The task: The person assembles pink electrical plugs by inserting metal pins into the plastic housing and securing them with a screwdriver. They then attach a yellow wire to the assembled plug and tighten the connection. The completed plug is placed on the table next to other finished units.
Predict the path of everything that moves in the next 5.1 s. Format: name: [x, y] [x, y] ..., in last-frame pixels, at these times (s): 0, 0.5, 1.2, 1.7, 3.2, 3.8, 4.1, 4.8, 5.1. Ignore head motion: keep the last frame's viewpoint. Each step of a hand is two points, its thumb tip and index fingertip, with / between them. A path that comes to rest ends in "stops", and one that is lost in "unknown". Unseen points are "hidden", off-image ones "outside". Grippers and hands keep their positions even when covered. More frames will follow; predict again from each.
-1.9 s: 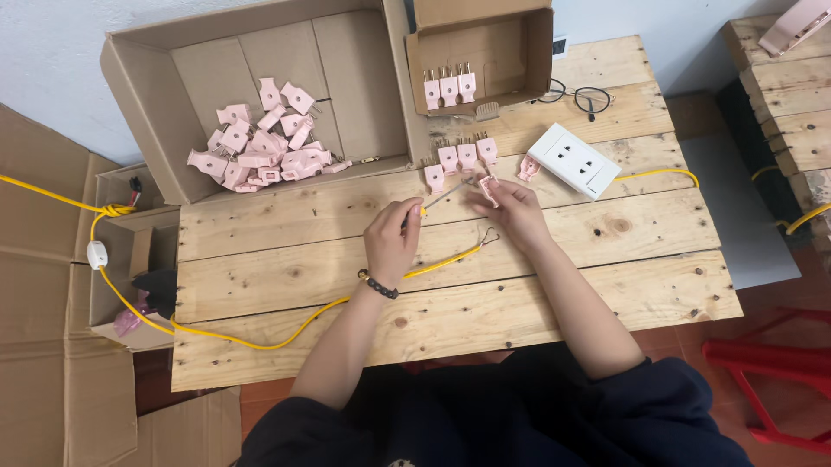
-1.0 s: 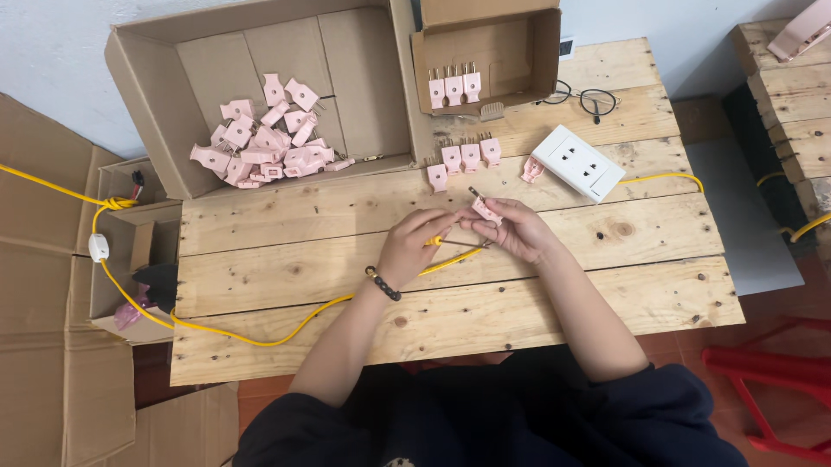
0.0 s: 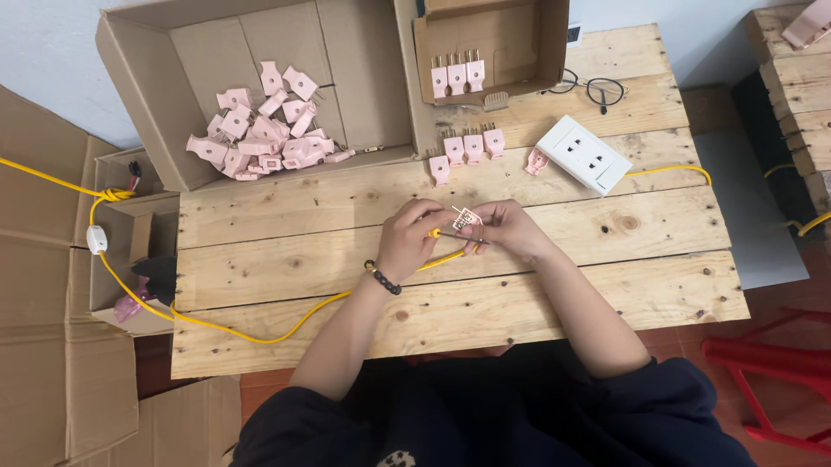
yellow-handled screwdriver: [444, 235] [433, 201] [448, 208] [448, 206] [448, 206] [449, 211] [452, 200] [437, 200] [437, 200]
pink plug housing with pins: [466, 221] [491, 192] [502, 185] [502, 188] [501, 191] [500, 192] [505, 188] [501, 182] [494, 188]
left hand: [442, 220]/[452, 216] [430, 209]/[414, 189] [443, 216]/[442, 206] [443, 214]/[439, 207] [435, 215]/[452, 203] [440, 220]/[452, 202] [437, 209]/[440, 190] [451, 234]/[462, 226] [451, 230]/[463, 225]
right hand: [461, 233]/[455, 224] [481, 201]/[477, 190] [491, 188]/[493, 172] [494, 192]/[499, 177] [493, 196]/[493, 178] [492, 196]/[494, 179] [498, 191]/[499, 175] [491, 187]/[488, 178] [486, 195]/[480, 185]

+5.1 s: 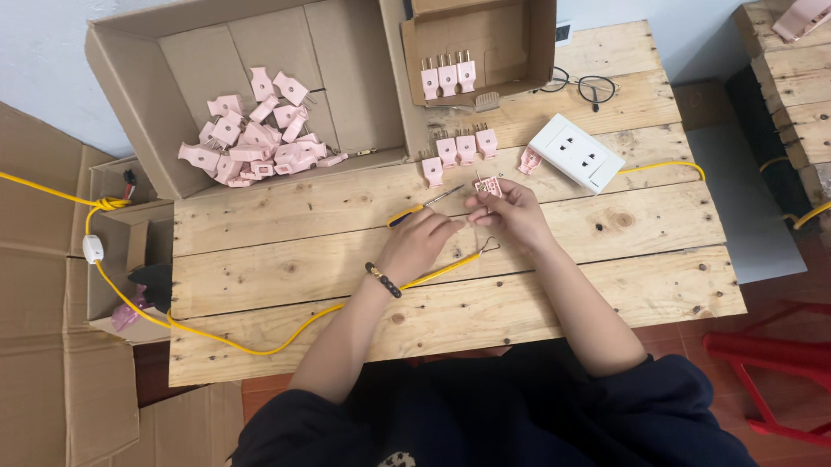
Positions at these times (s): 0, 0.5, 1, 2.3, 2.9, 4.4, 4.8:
pink plug housing with pins: [488, 188] [481, 199] [468, 218] [465, 227] [535, 159] [485, 191] [491, 188]
pink plug cover half: [530, 161] [530, 161] [530, 161] [530, 161] [526, 165] [460, 189] [461, 185]
small metal plug pin: [458, 221] [435, 203] [454, 217] [455, 223] hidden hidden hidden
left hand: [446, 231]/[458, 226] [431, 213]/[435, 207] [440, 218]/[451, 217] [448, 220]/[453, 218] [432, 210]/[439, 204] [463, 236]/[468, 201] [467, 245]/[474, 197]
right hand: [480, 195]/[474, 185] [473, 199]/[464, 199] [457, 230]/[452, 231] [455, 237]/[445, 238] [527, 155]/[531, 154] [475, 191]/[475, 186] [485, 182]/[477, 182]

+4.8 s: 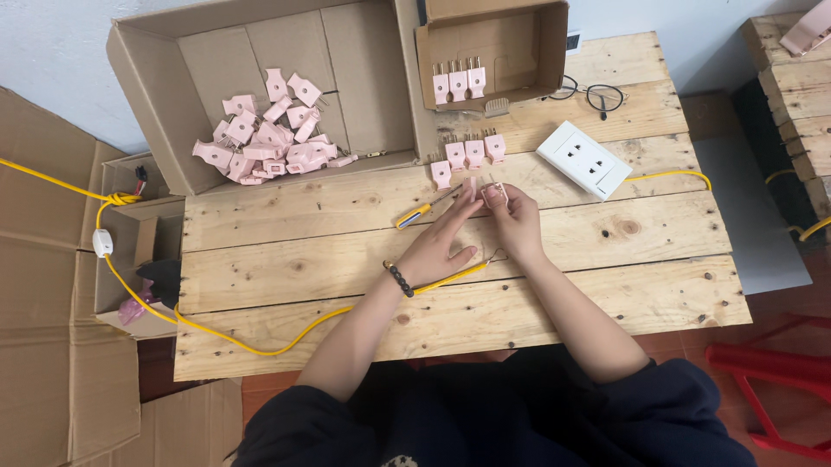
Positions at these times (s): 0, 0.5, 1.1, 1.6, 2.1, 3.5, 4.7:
pink plug housing with pins: [499, 193] [494, 195] [485, 203] [484, 205] [487, 206] [476, 215] [491, 195]
pink plug cover half: [470, 189] [468, 193] [464, 211] [456, 206] [471, 215] [471, 213] [491, 191]
left hand: [474, 249]/[483, 201] [467, 229]/[486, 218] [470, 224]/[472, 203] [451, 216]/[460, 210] [475, 233]/[471, 224] [476, 229]/[470, 204] [460, 219]/[457, 194]
right hand: [493, 188]/[485, 187] [499, 187]/[484, 186] [491, 191]/[471, 194] [487, 191]/[470, 198] [488, 189]/[478, 201] [485, 202]/[462, 198] [483, 199]/[478, 189]

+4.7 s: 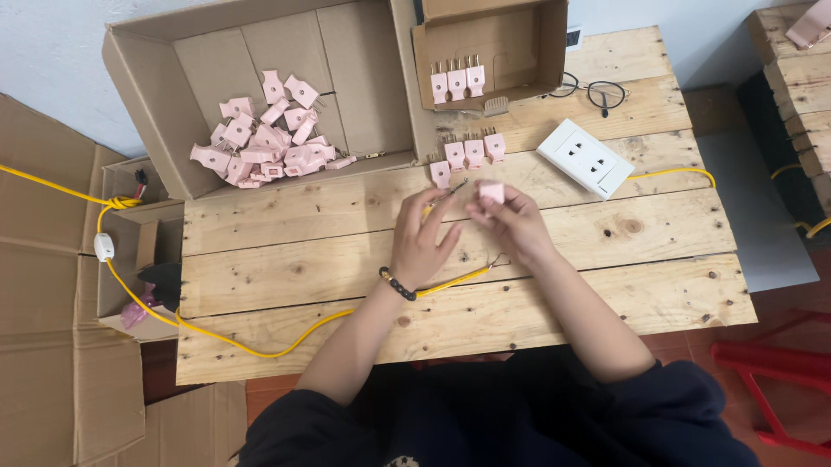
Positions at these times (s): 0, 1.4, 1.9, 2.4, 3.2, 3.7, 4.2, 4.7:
pink plug housing with pins: [491, 195] [471, 204] [472, 204] [470, 205] [484, 194] [486, 191] [483, 194] [472, 202]
pink plug cover half: [491, 192] [471, 204] [472, 204] [470, 205] [484, 194] [486, 191] [483, 194] [472, 202]
left hand: [460, 221]/[456, 195] [450, 226]/[442, 202] [460, 232]/[455, 204] [458, 231]/[457, 212] [457, 230]/[462, 208] [448, 222]/[456, 216] [451, 219]/[456, 215] [454, 214]/[458, 209]
right hand: [483, 199]/[478, 189] [463, 211]/[464, 198] [464, 209]/[465, 196] [460, 214]/[459, 200] [473, 199]/[475, 188] [479, 197]/[474, 185] [477, 200]/[479, 191] [459, 217]/[463, 201]

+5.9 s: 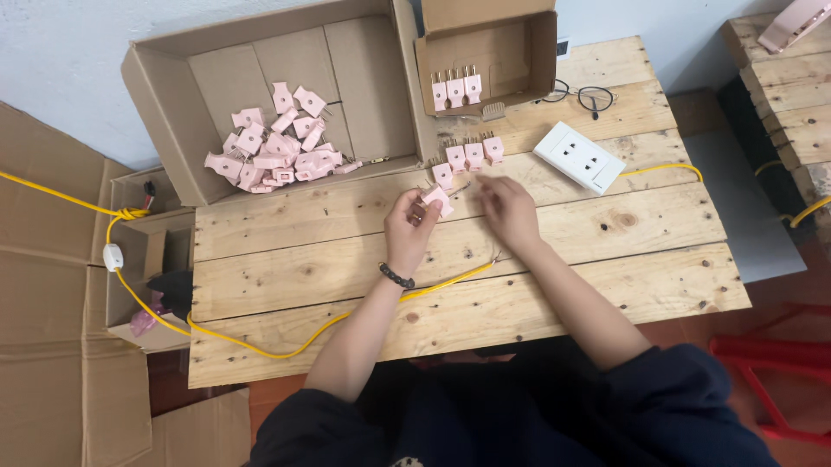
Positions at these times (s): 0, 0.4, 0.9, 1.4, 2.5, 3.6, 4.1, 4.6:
yellow-handled screwdriver: [449, 196] [449, 196] [449, 196] [449, 196] [449, 196] [483, 174] [491, 177] [493, 178]
pink plug housing with pins: [436, 200] [438, 202] [445, 204] [449, 202] [473, 200] [518, 157] [514, 163] [513, 164]
pink plug cover half: [436, 200] [438, 202] [445, 204] [449, 202] [473, 200] [518, 157] [514, 163] [513, 164]
left hand: [438, 203]/[427, 193] [439, 202]/[426, 194] [447, 207]/[434, 196] [450, 204]/[436, 190] [471, 197]/[470, 188] [447, 189]/[446, 187] [467, 203]/[466, 195] [469, 203]/[467, 195]
right hand: [481, 195]/[477, 179] [478, 193]/[478, 187] [488, 188]/[492, 178] [486, 182]/[486, 177] [482, 198]/[489, 185] [514, 167]/[530, 146] [510, 173]/[525, 150] [508, 174]/[526, 151]

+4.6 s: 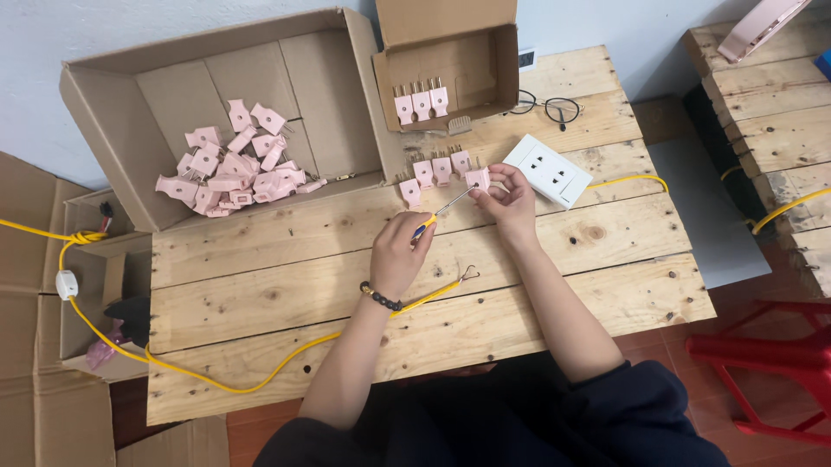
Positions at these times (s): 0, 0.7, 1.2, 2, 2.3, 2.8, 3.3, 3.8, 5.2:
left hand: [432, 224]/[430, 216] [427, 220]/[425, 215] [416, 217]/[412, 201] [425, 221]/[419, 218] [427, 220]/[414, 214] [418, 219]/[412, 201] [425, 222]/[422, 211] [413, 217]/[406, 198] [439, 224]/[438, 206]

